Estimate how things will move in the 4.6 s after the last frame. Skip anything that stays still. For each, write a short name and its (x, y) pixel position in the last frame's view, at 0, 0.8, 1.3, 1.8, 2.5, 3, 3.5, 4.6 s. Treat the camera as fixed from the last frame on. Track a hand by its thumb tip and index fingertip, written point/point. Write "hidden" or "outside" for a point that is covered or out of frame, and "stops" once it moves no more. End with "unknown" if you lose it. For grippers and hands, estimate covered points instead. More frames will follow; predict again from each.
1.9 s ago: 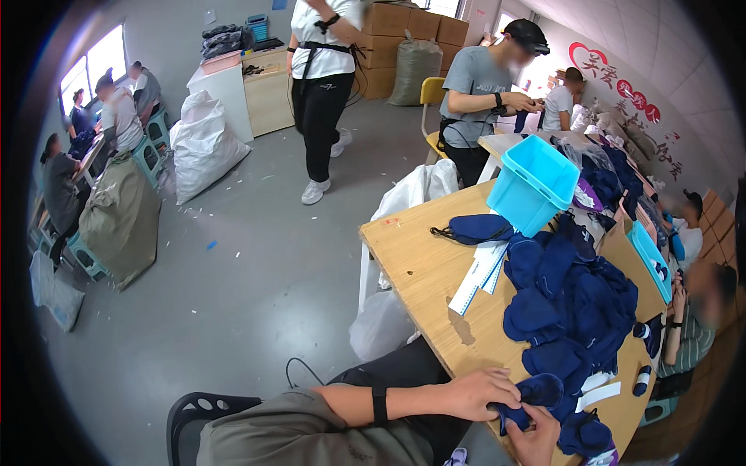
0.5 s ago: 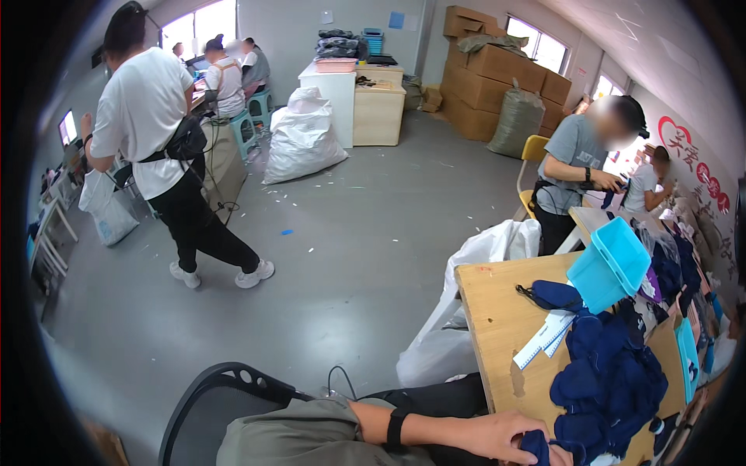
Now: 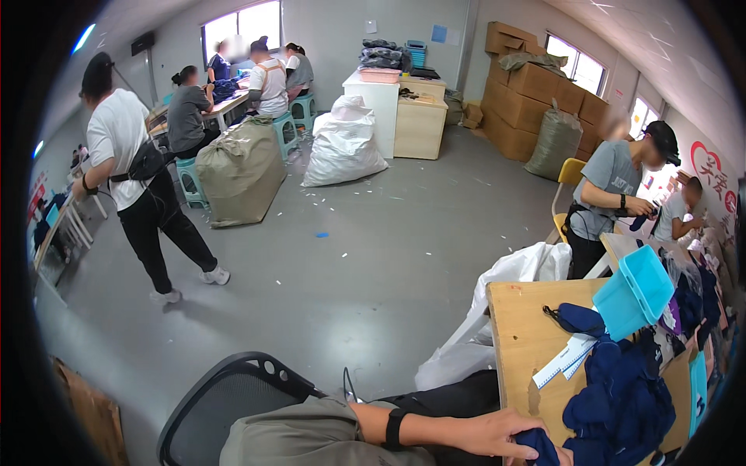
navy blue knit socks: (537, 446) (532, 426) (531, 423) (529, 430) (527, 438) (518, 441) (504, 454) (523, 463)
left hand: (533, 457)/(545, 444) (529, 437)/(535, 437) (533, 433)/(544, 428) (537, 436)/(545, 429) (543, 437)/(540, 432) (535, 433)/(529, 430) (526, 447)/(523, 447) (532, 454)/(527, 451)
right hand: (536, 460)/(549, 449) (539, 440)/(549, 432) (537, 443)/(550, 427) (543, 444)/(553, 430) (541, 449)/(550, 431) (534, 450)/(540, 431) (515, 465)/(529, 454) (518, 463)/(537, 459)

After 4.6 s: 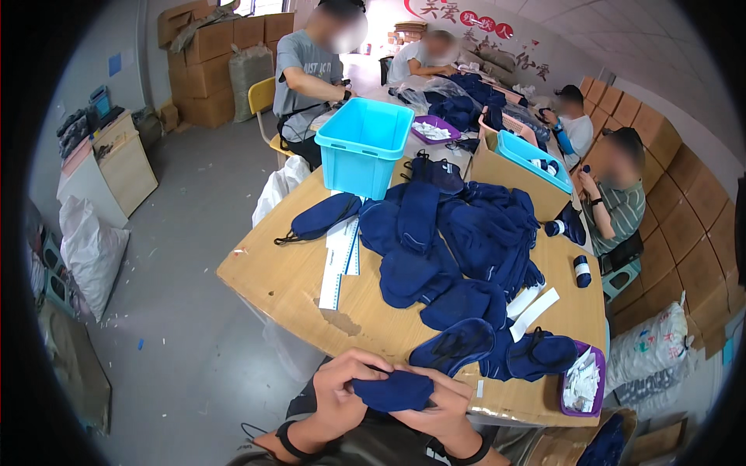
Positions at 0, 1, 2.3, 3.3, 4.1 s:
navy blue knit socks: (393, 390) (398, 400) (398, 386) (510, 367) (486, 368)
navy satin eye mask with black straps: (452, 346) (452, 346) (452, 346) (442, 357) (382, 326)
left hand: (386, 380)/(379, 381) (389, 394)/(381, 393) (392, 390)/(390, 374) (390, 392)/(410, 383) (343, 368)/(364, 357)
right hand: (392, 391)/(403, 373) (389, 395)/(391, 369) (399, 390)/(405, 367) (505, 380)/(510, 368) (482, 379)/(494, 367)

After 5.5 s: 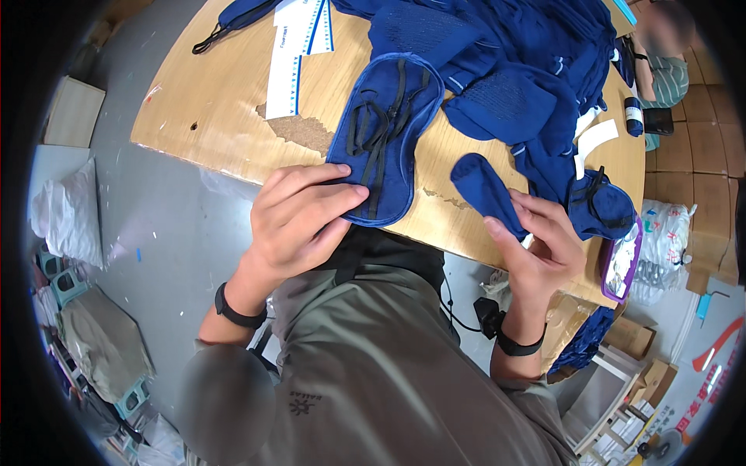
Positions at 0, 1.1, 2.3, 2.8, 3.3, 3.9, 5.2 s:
navy blue knit socks: (487, 193) (355, 174) (360, 167) (365, 168) (354, 182) (357, 170) (365, 148)
navy satin eye mask with black straps: (382, 137) (380, 120) (380, 120) (380, 120) (380, 120) (380, 120) (397, 119)
left hand: (336, 209)/(354, 190) (344, 214)/(358, 203) (338, 200)/(349, 188) (345, 203)/(353, 198) (345, 208)/(346, 204) (345, 203)/(350, 199) (354, 165)/(360, 155)
right hand: (487, 221)/(509, 203) (389, 195)/(377, 167) (380, 185)/(374, 167) (381, 195)/(379, 180) (387, 209)/(377, 187) (388, 206)/(374, 184) (379, 172)/(385, 156)

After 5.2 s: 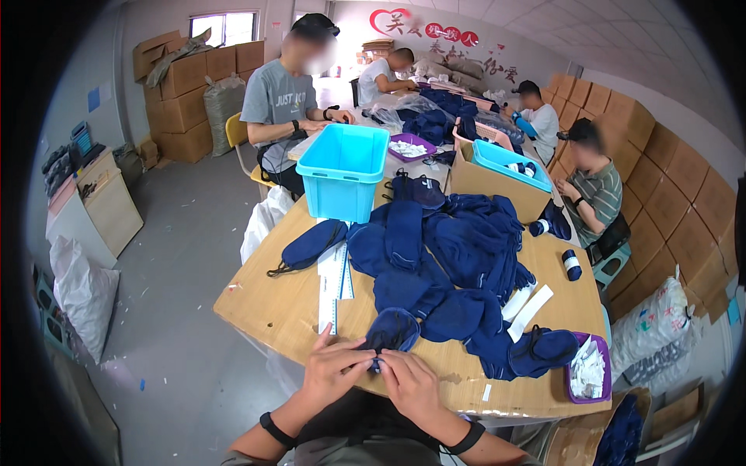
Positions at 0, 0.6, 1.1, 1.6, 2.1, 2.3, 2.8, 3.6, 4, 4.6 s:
navy blue knit socks: (373, 353) (376, 361) (385, 361) (392, 378) (395, 378) (395, 381) (398, 378) (398, 382) (395, 379) (400, 374)
navy satin eye mask with black straps: (390, 336) (390, 338) (393, 333) (398, 350) (403, 348) (404, 349) (410, 350) (409, 351) (406, 347) (405, 345)
left hand: (367, 363)/(370, 357) (371, 360)/(371, 351) (367, 365)/(373, 362) (375, 387)/(378, 382) (374, 392)/(378, 386) (377, 396)/(377, 390) (378, 399)/(380, 390) (376, 394)/(376, 387) (379, 396)/(381, 389) (379, 378)/(385, 373)
right hand: (382, 366)/(384, 356) (383, 361)/(389, 359) (390, 376)/(393, 362) (402, 393)/(401, 380) (402, 393)/(405, 364) (403, 395)/(405, 367) (408, 391)/(414, 366) (412, 397)/(414, 376) stops

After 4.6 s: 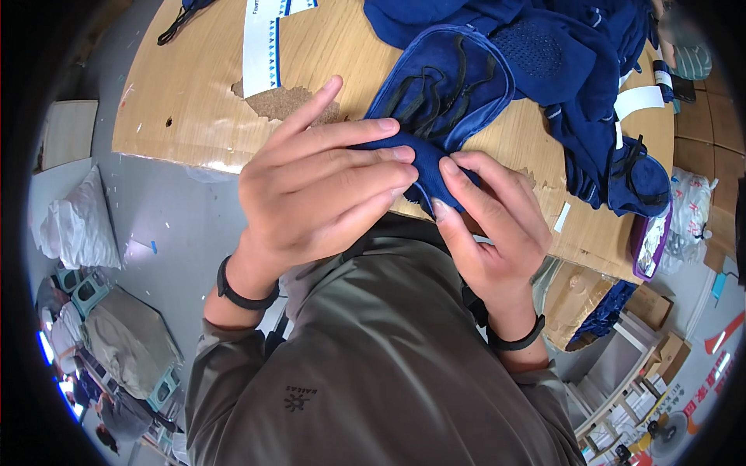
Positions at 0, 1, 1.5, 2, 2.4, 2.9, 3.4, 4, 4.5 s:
navy blue knit socks: (424, 167) (378, 127) hidden hidden hidden hidden hidden hidden hidden
navy satin eye mask with black straps: (438, 103) (441, 108) (436, 107) (442, 107) (452, 114) (461, 129) (452, 125) (452, 142) (420, 202)
left hand: (381, 178)/(394, 168) (401, 128)/(406, 118) (389, 159)/(407, 142) (373, 156)/(416, 125) (395, 164)/(438, 134) (403, 162)/(428, 116) (394, 157)/(382, 111) (407, 254)/(420, 225) (412, 257)/(425, 235)
right hand: (439, 203)/(447, 167) (453, 156)/(460, 142) (455, 150)/(462, 141) (463, 138)/(467, 142) (469, 155)/(472, 120) (466, 181)/(470, 136) (472, 172)/(476, 137) (471, 196)/(473, 149) (460, 248)/(443, 202)

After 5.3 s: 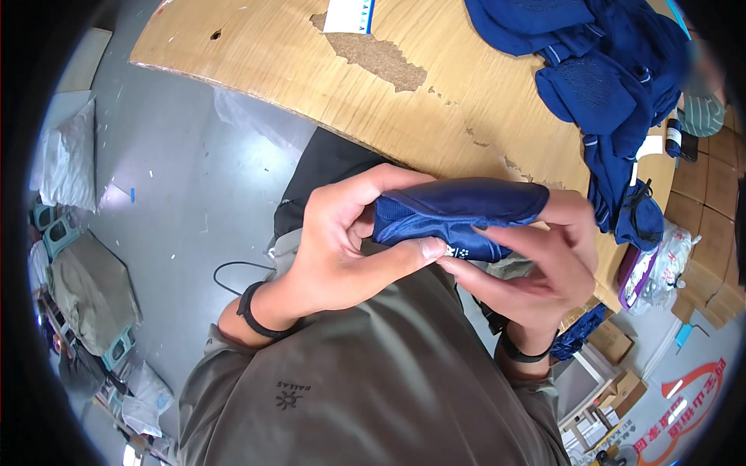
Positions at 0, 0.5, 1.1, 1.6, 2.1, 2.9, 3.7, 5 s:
navy satin eye mask with black straps: (457, 216) (469, 227) (461, 215) (471, 213) (476, 229) (496, 220) (480, 173) (500, 204)
left hand: (434, 244)/(440, 189) (446, 248)/(452, 189) (443, 200)/(444, 162) (455, 182)/(471, 175) (476, 193)/(484, 184) (480, 188)/(485, 165) (470, 160)/(476, 129) (481, 208)/(505, 189)
right hand: (458, 252)/(486, 216) (457, 256)/(478, 193) (450, 228)/(467, 161) (458, 204)/(477, 148) (486, 207)/(494, 164) (488, 211)/(513, 164) (490, 173)/(496, 130) (497, 205)/(511, 165)

